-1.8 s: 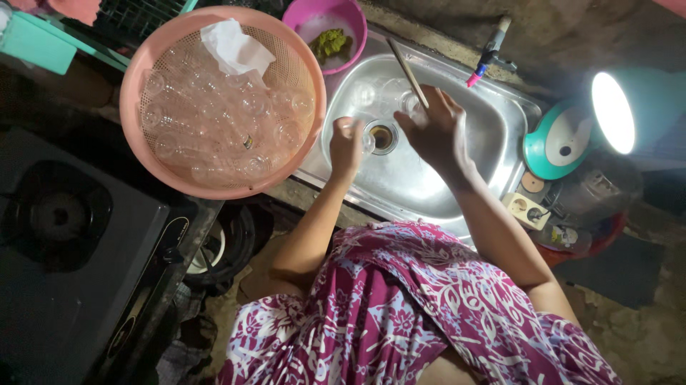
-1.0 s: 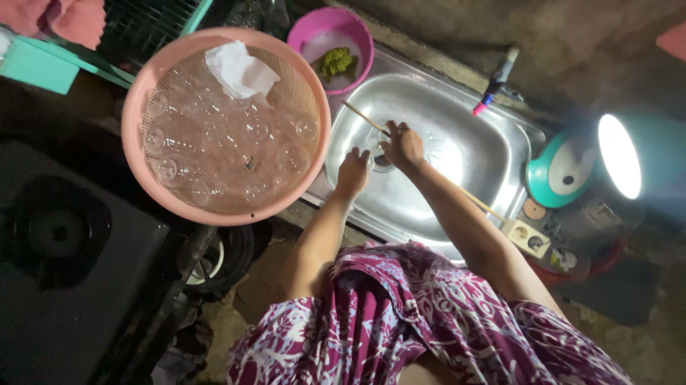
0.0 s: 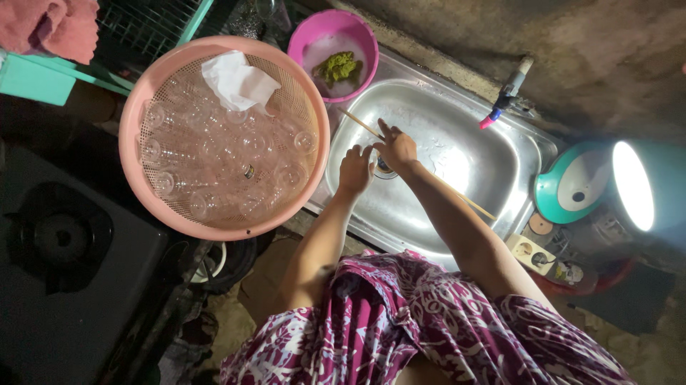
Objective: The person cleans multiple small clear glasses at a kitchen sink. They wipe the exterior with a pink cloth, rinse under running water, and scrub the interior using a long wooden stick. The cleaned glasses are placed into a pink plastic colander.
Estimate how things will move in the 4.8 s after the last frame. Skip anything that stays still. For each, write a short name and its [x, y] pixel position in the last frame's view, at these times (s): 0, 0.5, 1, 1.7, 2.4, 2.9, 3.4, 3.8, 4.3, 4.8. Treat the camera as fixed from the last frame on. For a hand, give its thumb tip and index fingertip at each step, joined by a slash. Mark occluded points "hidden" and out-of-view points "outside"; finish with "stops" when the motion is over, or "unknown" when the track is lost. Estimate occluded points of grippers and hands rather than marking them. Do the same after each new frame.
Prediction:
long wooden stick: [419, 165] [430, 182] [425, 177] [436, 165] [459, 177] [431, 186] [429, 170] [406, 181] [409, 182] [498, 239]
small clear bottle: hidden hidden [284, 134] [338, 141] [379, 167] [360, 163] [362, 154] [342, 146] [344, 152] [350, 154]
small white tissue wad: hidden hidden [400, 166] [413, 151] [434, 169] [404, 181] [401, 169] [376, 171] [377, 175] [376, 165]
left hand: [373, 165]/[370, 146] [383, 160]/[380, 146] [285, 134]/[276, 110] [313, 124]/[296, 102] [337, 147]/[339, 142] [316, 142]/[317, 136] [318, 139]/[321, 138] [317, 136]/[322, 128] [325, 139]/[337, 148] [321, 138]/[339, 147]
right hand: [373, 145]/[379, 116] [392, 148]/[402, 131] [396, 171]/[399, 159] [410, 158]/[412, 146] [435, 171]/[435, 167] [405, 182]/[406, 177] [403, 173]/[408, 165] [385, 178]/[386, 166] [382, 175]/[395, 172] [429, 190]/[419, 165]

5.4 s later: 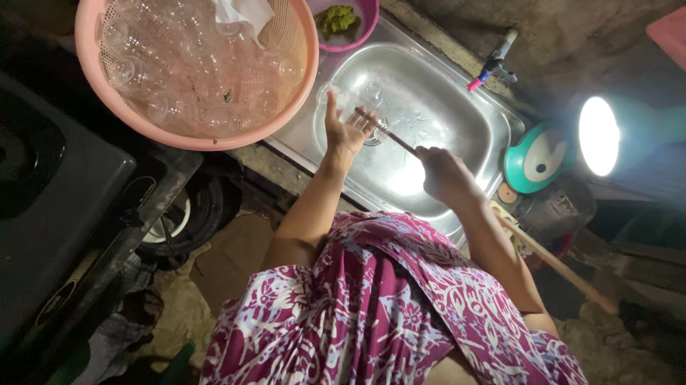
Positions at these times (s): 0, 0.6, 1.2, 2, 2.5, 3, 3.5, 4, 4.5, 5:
long wooden stick: [482, 205] [438, 186] [442, 193] [451, 196] [426, 169] [441, 179] [439, 177] [427, 174] [440, 185] [465, 209]
small clear bottle: [348, 111] [357, 117] [358, 117] [359, 113] [353, 97] [343, 91] [349, 99] [343, 89] [346, 88] [339, 79]
small white tissue wad: [362, 120] hidden hidden hidden [340, 89] [325, 86] [331, 91] [328, 80] [333, 77] [336, 84]
left hand: [331, 95]/[340, 110] [354, 110]/[357, 108] [362, 110]/[359, 107] [364, 110]/[349, 100] [356, 99]/[339, 89] [338, 93]/[320, 61] [313, 84]/[314, 68] [306, 77]/[312, 62] [317, 73]/[317, 60] [313, 57]/[327, 45]
right hand: [430, 167]/[412, 147] [414, 170]/[412, 158] [416, 172]/[409, 162] [421, 170]/[413, 159] [421, 164]/[414, 151] [414, 164]/[409, 149] [411, 161]/[404, 146] [419, 171]/[407, 155] [409, 160]/[400, 144] [423, 178]/[413, 161]

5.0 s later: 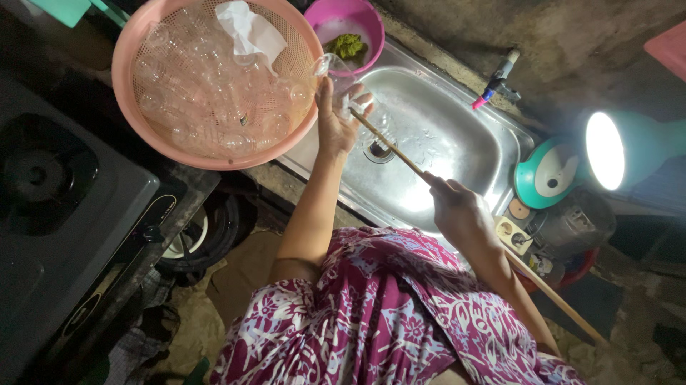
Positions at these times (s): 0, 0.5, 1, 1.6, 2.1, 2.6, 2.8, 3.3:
long wooden stick: [474, 220] [454, 204] [454, 202] [443, 199] [444, 199] [503, 219] [518, 230] [466, 193]
small clear bottle: [352, 101] [353, 93] [353, 93] [354, 92] [346, 82] [337, 81] [347, 81] [368, 83]
small white tissue wad: [349, 104] [347, 95] [351, 98] [353, 101] [347, 88] [344, 89] [352, 90] [364, 83]
left hand: [328, 81]/[341, 71] [328, 77]/[329, 63] [334, 76]/[340, 63] [332, 77]/[341, 61] [322, 68]/[326, 55] [319, 57]/[325, 50] [331, 58]/[322, 58] [355, 65]/[337, 68]
right hand: [432, 191]/[421, 174] [431, 186]/[424, 170] [426, 181]/[419, 165] [433, 188]/[417, 177] [430, 188]/[421, 172] [462, 192]/[453, 178] [460, 191]/[451, 179] [442, 173]/[437, 157]

